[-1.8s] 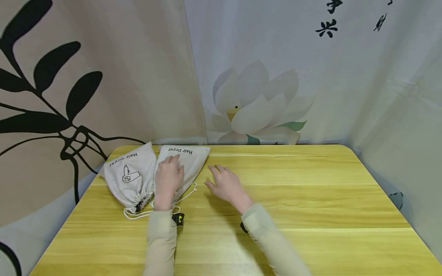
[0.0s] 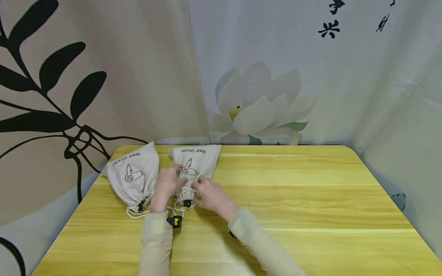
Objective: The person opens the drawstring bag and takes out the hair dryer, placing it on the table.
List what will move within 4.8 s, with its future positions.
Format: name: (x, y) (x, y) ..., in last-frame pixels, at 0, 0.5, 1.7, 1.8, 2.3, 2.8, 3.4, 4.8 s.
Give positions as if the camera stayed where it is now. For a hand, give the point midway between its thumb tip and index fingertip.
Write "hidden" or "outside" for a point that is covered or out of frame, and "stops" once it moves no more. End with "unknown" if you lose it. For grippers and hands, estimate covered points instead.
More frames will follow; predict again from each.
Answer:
beige drawstring bag: (194, 169) (203, 170) (231, 168) (234, 168) (244, 168) (251, 168) stops
left hand: (181, 171) (191, 172) (220, 170) (223, 170) (234, 173) (242, 182) (240, 182) (234, 179)
right hand: (189, 194) (197, 194) (228, 193) (230, 193) (243, 193) (249, 192) stops

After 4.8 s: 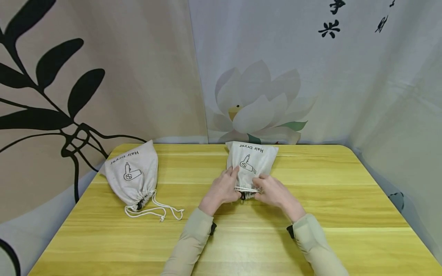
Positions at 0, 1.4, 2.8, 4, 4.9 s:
right hand: (251, 193) (252, 190) (259, 190) (261, 189) (265, 189)

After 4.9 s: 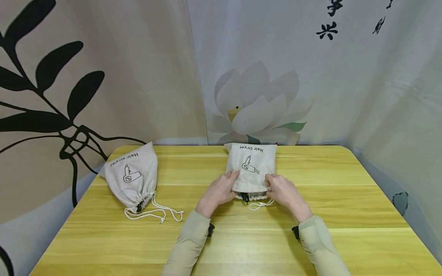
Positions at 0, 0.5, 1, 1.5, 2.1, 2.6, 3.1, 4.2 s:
right hand: (265, 190) (267, 189) (273, 188) (276, 189) (280, 189) (273, 192) (252, 199) (241, 181)

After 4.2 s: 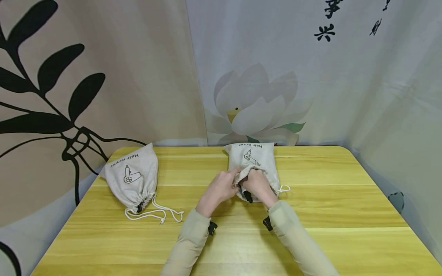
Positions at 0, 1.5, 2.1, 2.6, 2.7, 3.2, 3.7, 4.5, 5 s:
beige drawstring bag: (252, 163) (252, 164) (252, 173) (251, 175) stops
white hair dryer with black cord: (246, 193) (254, 195) (269, 199) (276, 199) (277, 199) (280, 198) (280, 195) (278, 192) (278, 192)
left hand: (235, 179) (237, 182) (225, 166) (217, 166) (217, 167) (214, 170) (213, 171) (223, 168) (230, 170)
right hand: (241, 181) (248, 188) (259, 193) (263, 190) (264, 190) (267, 193) (271, 193) stops

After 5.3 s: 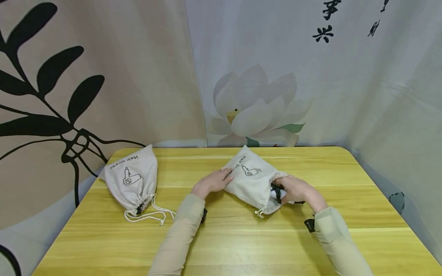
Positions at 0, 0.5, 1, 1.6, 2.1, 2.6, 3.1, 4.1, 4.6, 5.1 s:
white hair dryer with black cord: (277, 193) (279, 194) (278, 194) (275, 194) (273, 193) (273, 194) (272, 194) (271, 194) (269, 194) (266, 196)
left hand: (229, 172) (230, 175) (229, 176) (229, 176) (229, 174) (228, 172) (234, 178) stops

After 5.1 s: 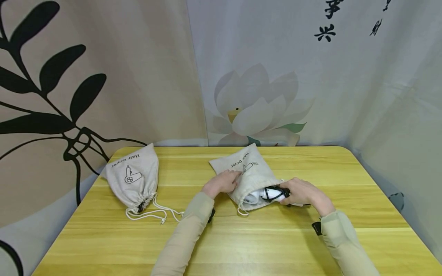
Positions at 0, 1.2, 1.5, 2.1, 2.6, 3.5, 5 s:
white hair dryer with black cord: (267, 195) (260, 195) (260, 195) (260, 195) (260, 196) (263, 197) (278, 218)
right hand: (275, 194) (275, 196) (275, 196) (275, 198) (275, 196) (279, 199) (301, 217)

